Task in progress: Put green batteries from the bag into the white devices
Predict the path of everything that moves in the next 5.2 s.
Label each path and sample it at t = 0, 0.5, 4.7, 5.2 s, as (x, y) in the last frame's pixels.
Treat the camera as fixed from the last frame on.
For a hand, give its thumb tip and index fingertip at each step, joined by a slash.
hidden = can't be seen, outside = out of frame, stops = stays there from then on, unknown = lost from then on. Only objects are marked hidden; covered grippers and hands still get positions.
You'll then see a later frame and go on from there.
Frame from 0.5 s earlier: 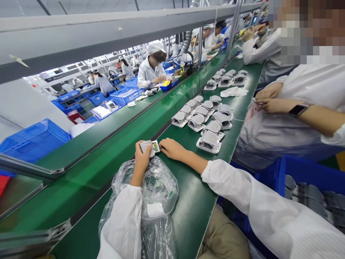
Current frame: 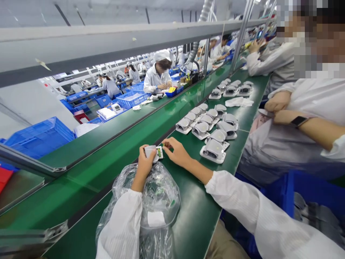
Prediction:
white device with gray cuff: (154, 153) (152, 153) outside hidden
green battery: (167, 146) (159, 150) hidden hidden
right hand: (164, 147)/(162, 145) (158, 161)/(158, 160) outside unknown

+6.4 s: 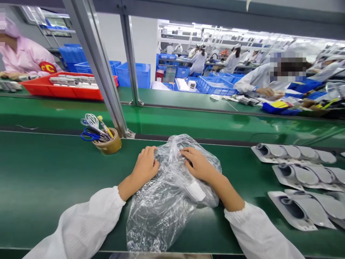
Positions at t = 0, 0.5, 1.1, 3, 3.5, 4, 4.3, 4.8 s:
white device with gray cuff: (268, 153) (268, 153) (268, 153) (275, 139) (257, 126) (195, 123) (189, 128) (195, 135)
clear plastic bag of batteries: (171, 189) (171, 186) (171, 188) (189, 183) stops
green battery: hidden hidden hidden hidden hidden hidden (204, 139) (216, 138)
left hand: (154, 158)/(157, 149) (154, 159)/(164, 156) (155, 158)/(163, 156) (279, 141)/(269, 131) (266, 124)/(251, 124) (202, 122)/(190, 119) (195, 126)/(184, 121) (199, 134)/(195, 127)
right hand: (185, 160)/(178, 154) (181, 172)/(180, 157) (184, 164)/(182, 161) unknown

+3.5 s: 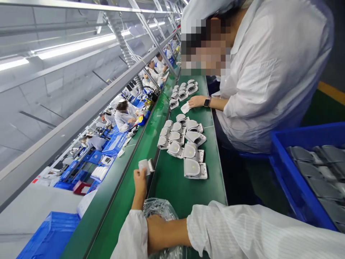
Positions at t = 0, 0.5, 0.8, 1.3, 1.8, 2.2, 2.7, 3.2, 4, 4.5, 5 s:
white device with gray cuff: (146, 167) (123, 236) (124, 251) (131, 250) (132, 251) (132, 249) (134, 247) (134, 249) (135, 247) hidden hidden
green battery: hidden hidden (140, 240) (144, 220) (144, 226) (143, 227) (145, 225) (146, 225) (147, 225) hidden hidden
green battery: hidden hidden hidden hidden hidden hidden hidden hidden outside (144, 235) (147, 222)
left hand: (144, 165)/(145, 168) (125, 229)/(121, 234) (126, 241)/(120, 244) (137, 235)/(131, 229) (142, 233)/(135, 225) (143, 232)/(135, 227) stops
right hand: (139, 248)/(140, 243) (145, 249)/outside (140, 250)/(137, 241) (138, 226)/(139, 215) (141, 229)/(140, 228) (141, 227)/(144, 226) (145, 229)/(146, 229) (146, 226)/(148, 227) outside (147, 246)/(146, 243) (152, 228)/(149, 231)

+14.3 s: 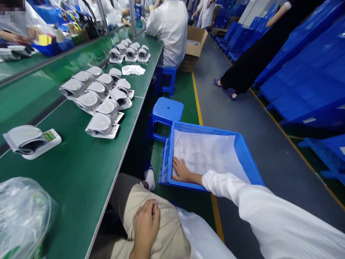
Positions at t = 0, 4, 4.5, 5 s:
white device with gray cuff: (32, 141) (23, 154) outside outside
white foam sheet: (208, 157) (174, 149) stops
left hand: (153, 207)/(157, 206) (28, 171)/(6, 151) outside outside

